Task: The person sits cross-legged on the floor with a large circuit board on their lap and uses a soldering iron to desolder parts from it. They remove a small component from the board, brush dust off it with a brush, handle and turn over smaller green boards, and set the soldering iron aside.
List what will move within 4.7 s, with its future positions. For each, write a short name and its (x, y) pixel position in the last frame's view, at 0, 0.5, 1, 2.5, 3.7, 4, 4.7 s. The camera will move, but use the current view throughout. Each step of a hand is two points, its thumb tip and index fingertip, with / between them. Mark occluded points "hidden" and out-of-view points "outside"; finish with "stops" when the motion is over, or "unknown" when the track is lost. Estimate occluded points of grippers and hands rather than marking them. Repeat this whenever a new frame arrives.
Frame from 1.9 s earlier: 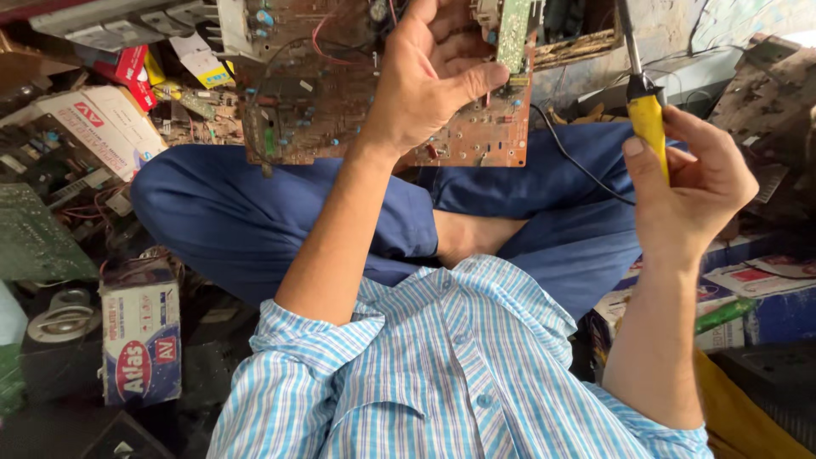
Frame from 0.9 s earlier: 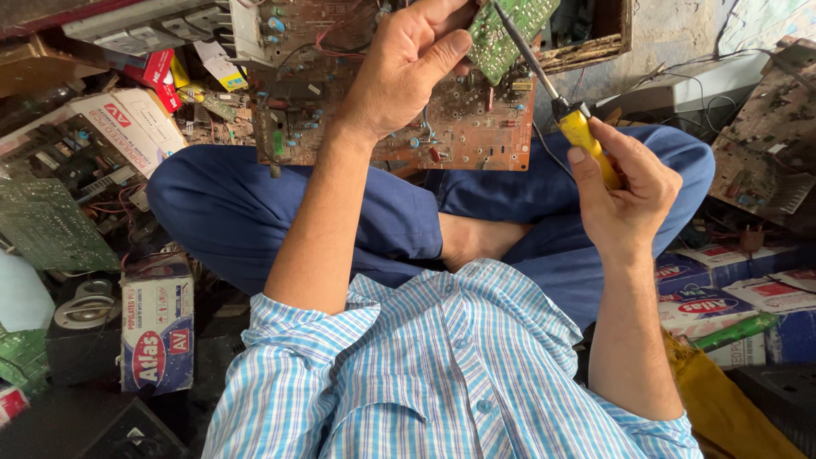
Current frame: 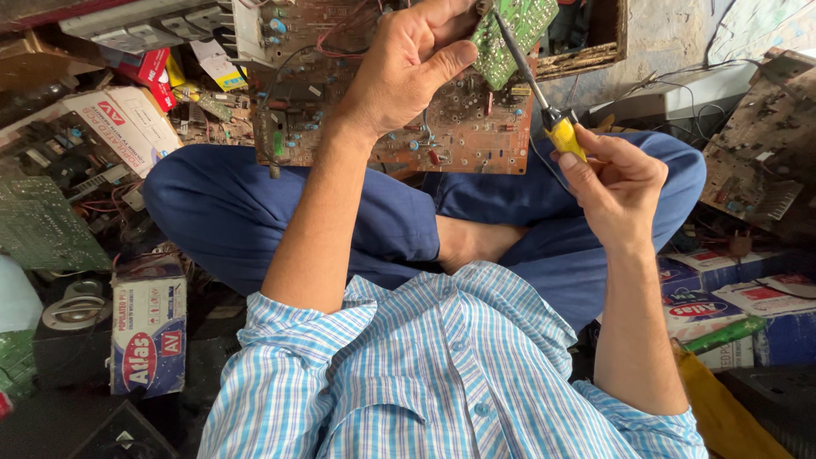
yellow-handled soldering iron: (561, 131) outside outside (625, 144) (631, 139) (633, 138) (651, 123)
small green circuit board with white socket: (513, 34) (501, 15) (515, 5) (563, 22) stops
left hand: (478, 51)/(493, 1) (463, 42)/outside (473, 35)/outside (526, 45)/outside (525, 46)/outside (527, 44)/outside (531, 40)/outside
right hand: (568, 156)/(579, 131) (741, 48)/(783, 10) (795, 38)/outside (637, 171)/(659, 151) (656, 171)/(657, 151) (661, 172)/(660, 150) (695, 146)/(674, 117)

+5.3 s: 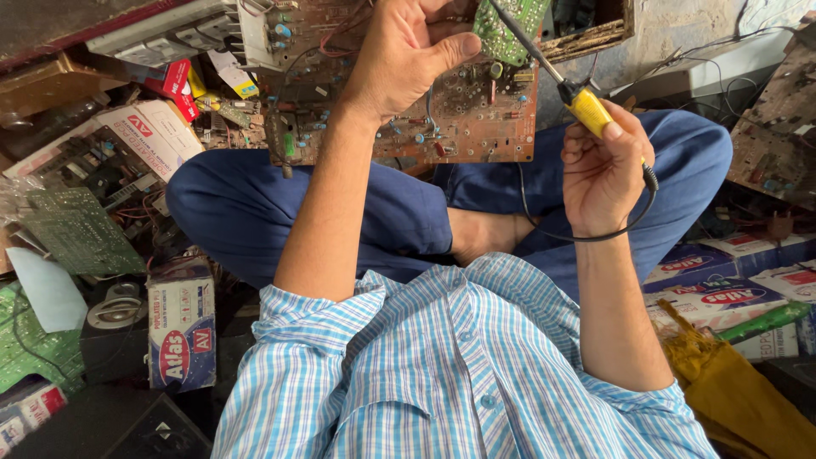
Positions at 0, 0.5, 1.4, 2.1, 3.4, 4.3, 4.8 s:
yellow-handled soldering iron: (587, 107) (629, 90) (578, 126) (567, 120) outside hidden hidden
small green circuit board with white socket: (510, 26) (501, 27) (499, 12) (512, 7) outside (352, 104) (288, 122)
left hand: (482, 47)/outside (473, 53)/outside (477, 44)/outside (485, 40)/outside (468, 33)/outside (292, 141)/(332, 66) (212, 154)/(253, 78)
right hand: (618, 127)/(600, 102) (656, 127)/(666, 86) (606, 150)/(611, 125) (596, 142)/(589, 118) outside (489, 30)/(465, 28) (606, 32)/(587, 31)

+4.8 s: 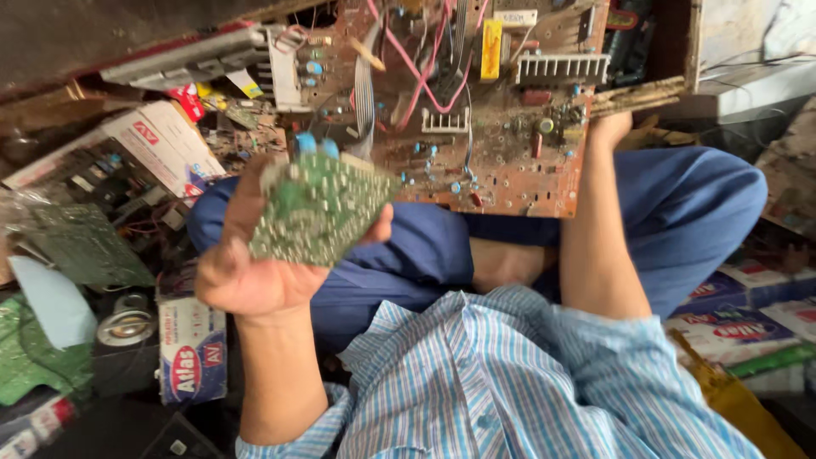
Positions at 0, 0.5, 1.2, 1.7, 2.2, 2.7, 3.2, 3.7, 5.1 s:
small green circuit board with white socket: (321, 208) (332, 241) (363, 200) (531, 153) (529, 169) (499, 144) (504, 154) (548, 152) (493, 152)
large brown circuit board: (444, 102) (438, 137) (443, 146) (420, 152) stops
yellow screwdriver: hidden hidden hidden hidden hidden (673, 215) (664, 147) (653, 223) (584, 227)
left hand: (240, 249)/(285, 162) (244, 256)/(294, 206) (283, 219)/(360, 172) (515, 206)/(507, 124) (543, 228)/(522, 141) (441, 104)/(533, 136) (447, 125)/(531, 140) (482, 181)/(520, 136) (443, 134)/(494, 140)
right hand: (642, 69)/(621, 66) (565, 99)/(570, 74) (499, 198)/(518, 170) unknown

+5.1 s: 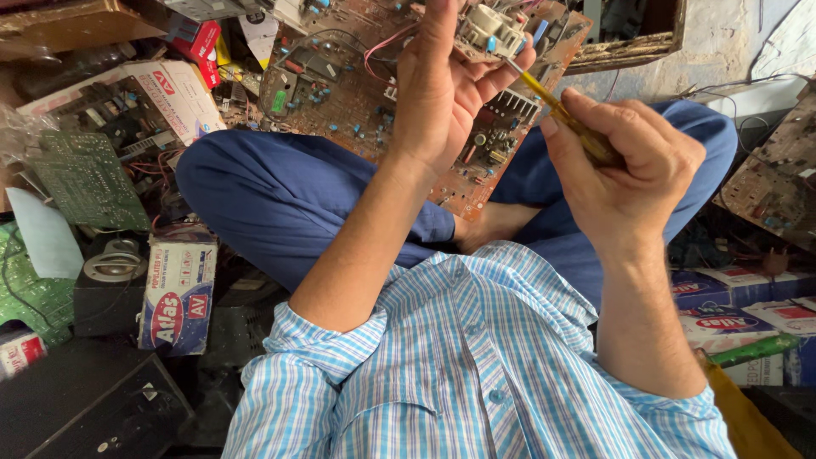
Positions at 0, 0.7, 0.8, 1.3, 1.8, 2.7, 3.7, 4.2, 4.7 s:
small green circuit board with white socket: (485, 36) (481, 40) (481, 39) (454, 16) (477, 6) (488, 36) (473, 39) (469, 35) (439, 10)
yellow screwdriver: (570, 120) (588, 83) (588, 83) (650, 84) (631, 108) (583, 116) (554, 122) (544, 114) (667, 53)
left hand: (437, 2)/(487, 31) outside/(487, 18) outside/(488, 20) outside/(497, 13) (433, 12)/outside (502, 100)/(459, 11) (493, 109)/(450, 5) (483, 92)/(440, 1) (419, 28)/outside
right hand: (550, 113)/(571, 95) (570, 89)/(586, 64) (567, 88)/(584, 60) (643, 101)/(675, 85) (626, 121)/(653, 103) (580, 125)/(589, 103) (543, 123)/(557, 98) (536, 116)/(553, 103) (661, 86)/(665, 63)

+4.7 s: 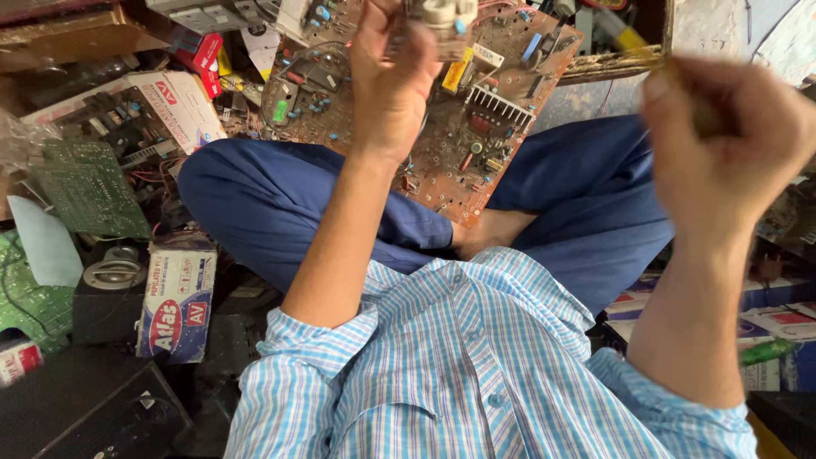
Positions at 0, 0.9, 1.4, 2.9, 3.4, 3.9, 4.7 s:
yellow-handled soldering iron: hidden hidden hidden (598, 114) hidden hidden (592, 131)
small green circuit board with white socket: (437, 23) (487, 53) (553, 10) (547, 38) (508, 18) (531, 13) (499, 30)
left hand: (418, 40)/outside (442, 25)/(502, 31) outside (540, 62)/(536, 17) outside outside outside

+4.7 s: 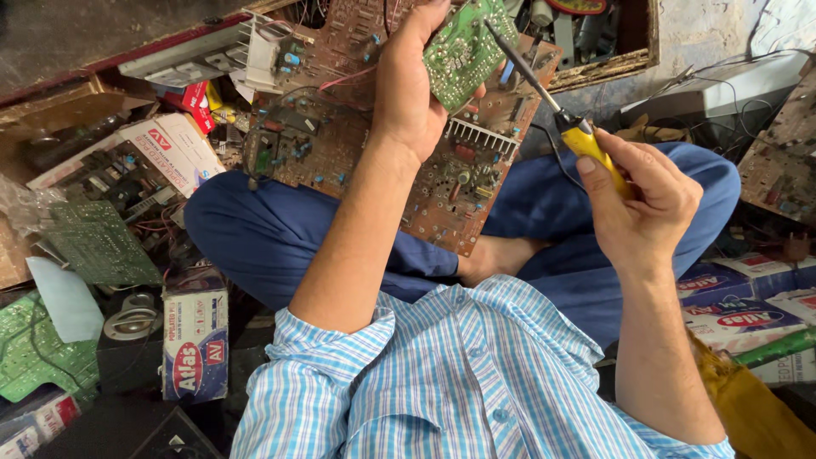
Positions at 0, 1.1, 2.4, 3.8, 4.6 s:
yellow-handled soldering iron: (580, 140) (576, 139) (585, 132) (647, 42) (670, 156)
small green circuit board with white socket: (468, 51) (480, 46) (480, 31) (562, 48) (534, 44)
left hand: (434, 2)/(470, 15) outside/(472, 0) outside (546, 68)/(544, 40) (510, 71)/outside
right hand: (587, 157)/(602, 141) (582, 154)/(591, 134) (595, 150)/(605, 129) (553, 96)/(607, 64) (660, 179)/(682, 149)

